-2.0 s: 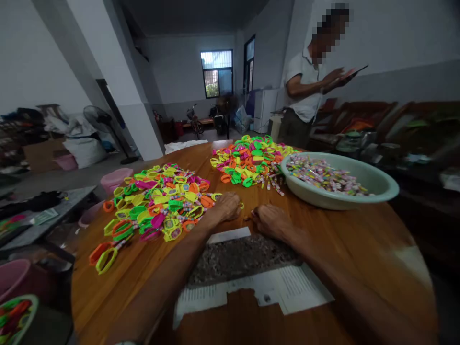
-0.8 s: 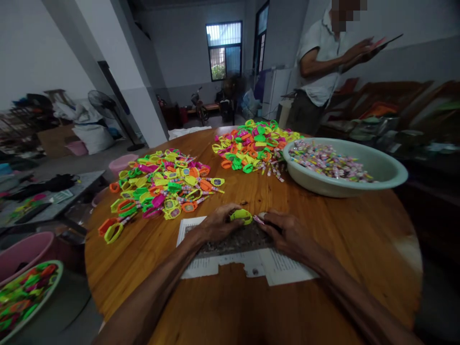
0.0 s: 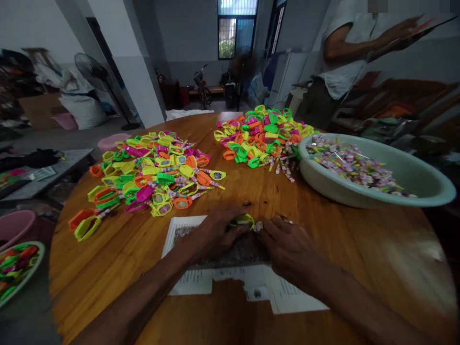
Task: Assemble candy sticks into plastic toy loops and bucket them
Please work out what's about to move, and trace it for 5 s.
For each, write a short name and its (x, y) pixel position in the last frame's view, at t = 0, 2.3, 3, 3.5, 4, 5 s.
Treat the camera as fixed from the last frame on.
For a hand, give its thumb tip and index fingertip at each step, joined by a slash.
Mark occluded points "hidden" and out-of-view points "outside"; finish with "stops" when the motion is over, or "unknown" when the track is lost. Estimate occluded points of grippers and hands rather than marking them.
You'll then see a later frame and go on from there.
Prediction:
green plastic toy loop: hidden (250, 188) (253, 219) (255, 225) (256, 225) (213, 184)
wrapped candy stick: hidden hidden (277, 215) (274, 235) (269, 232) (228, 188)
left hand: (246, 229)/(250, 217) (245, 187)/(256, 184) (248, 215)/(245, 221) (249, 221)/(246, 224) (249, 220)/(247, 224) (208, 183)/(205, 188)
right hand: (274, 246)/(261, 241) (269, 177)/(268, 175) (283, 220)/(286, 230) (283, 246)/(281, 252) (277, 242)/(271, 243) (286, 194)/(284, 191)

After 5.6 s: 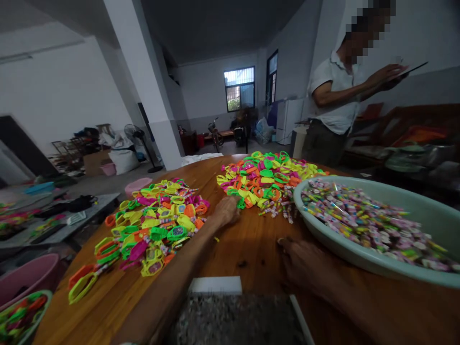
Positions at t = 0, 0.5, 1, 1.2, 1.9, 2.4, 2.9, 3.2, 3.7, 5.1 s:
green plastic toy loop: (236, 198) (238, 203) (255, 288) (252, 289) (254, 289) (254, 289) (247, 281) (234, 267) (195, 223) hidden
wrapped candy stick: hidden hidden (274, 310) (272, 311) (268, 301) (269, 303) (258, 290) (250, 288) (211, 229) hidden
left hand: (236, 210)/(240, 204) (240, 216)/(237, 218) (261, 308)/(256, 300) (252, 303)/(250, 304) (249, 300)/(251, 303) (241, 301)/(247, 305) (240, 300)/(241, 300) (226, 280)/(234, 282) (195, 228)/(195, 234) (238, 251)/(237, 252)
right hand: (289, 254)/(279, 246) (300, 263)/(285, 257) (285, 322)/(278, 327) (279, 323)/(274, 329) (282, 326)/(269, 318) (285, 333)/(267, 319) (274, 321)/(259, 308) (254, 276)/(258, 290) (245, 228)/(249, 234) unknown

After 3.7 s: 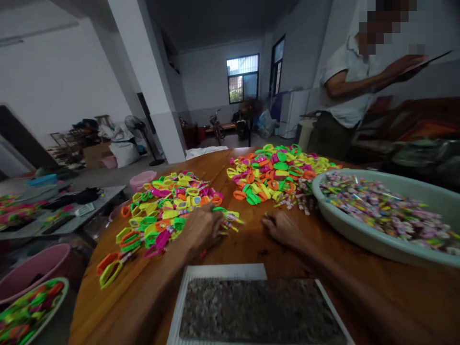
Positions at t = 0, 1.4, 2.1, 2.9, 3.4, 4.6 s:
orange plastic toy loop: hidden (261, 232) (272, 271) (276, 264) (259, 276) (228, 233)
wrapped candy stick: hidden hidden (293, 287) (292, 294) (282, 289) (246, 238)
left hand: (219, 217)/(218, 223) (263, 239)/(261, 240) (267, 279)/(274, 279) (286, 271)/(276, 246) (264, 289)/(265, 268) (226, 240)/(230, 229)

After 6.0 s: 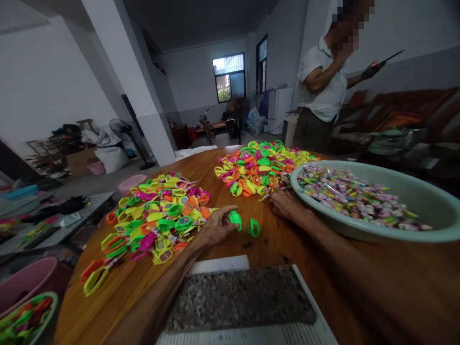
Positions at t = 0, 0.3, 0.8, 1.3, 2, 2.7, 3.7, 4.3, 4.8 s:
green plastic toy loop: (235, 220) (232, 233) (228, 253) (246, 267) (243, 268) (242, 270) hidden hidden hidden
wrapped candy stick: hidden hidden (256, 266) (263, 271) (259, 276) (260, 276) hidden hidden hidden
green plastic toy loop: (254, 228) (254, 228) (254, 228) (254, 228) (254, 228) (254, 228) (252, 225) (240, 271) (241, 270)
left hand: (238, 226)/(237, 210) (236, 238)/(233, 227) (229, 263)/(240, 245) (248, 277)/(251, 271) (248, 277)/(252, 265) (244, 275)/(249, 272) (251, 224)/(246, 231) (233, 267)/(230, 275) (240, 283)/(240, 273)
right hand: (276, 204)/(272, 201) (276, 212)/(274, 212) (262, 270)/(266, 280) (269, 282)/(268, 289) (272, 291)/(266, 295) (280, 301)/(266, 298) (277, 203)/(277, 202) (276, 289)/(273, 299) (277, 294)/(269, 299)

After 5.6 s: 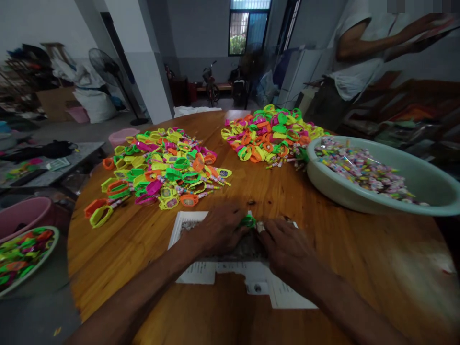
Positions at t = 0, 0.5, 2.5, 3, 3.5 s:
green plastic toy loop: (249, 221) (245, 211) hidden hidden hidden
wrapped candy stick: (259, 228) (254, 217) hidden hidden hidden
yellow plastic toy loop: hidden hidden (243, 209) (247, 211) (259, 209)
wrapped candy stick: hidden hidden (269, 202) (271, 228) hidden
left hand: (248, 227)/(244, 222) (239, 216)/(240, 213) (239, 206)/(238, 208) (240, 200)/(237, 205) (259, 216)/(256, 206)
right hand: (272, 241)/(261, 238) (258, 220)/(257, 226) (282, 216)/(272, 208) (279, 228)/(276, 228) (275, 224)/(270, 224)

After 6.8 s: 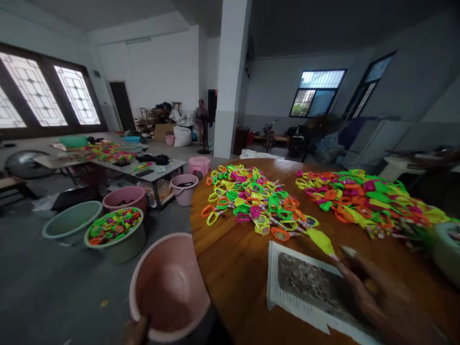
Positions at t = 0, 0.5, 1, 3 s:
pink plastic bucket: (171, 286) (171, 264) (183, 252) hidden
bunch of assembled candy toys: (241, 208) (246, 207) (219, 213) (187, 198)
left hand: (148, 307)/(150, 318) (151, 270)/(151, 271) (166, 252)/(162, 254) unknown

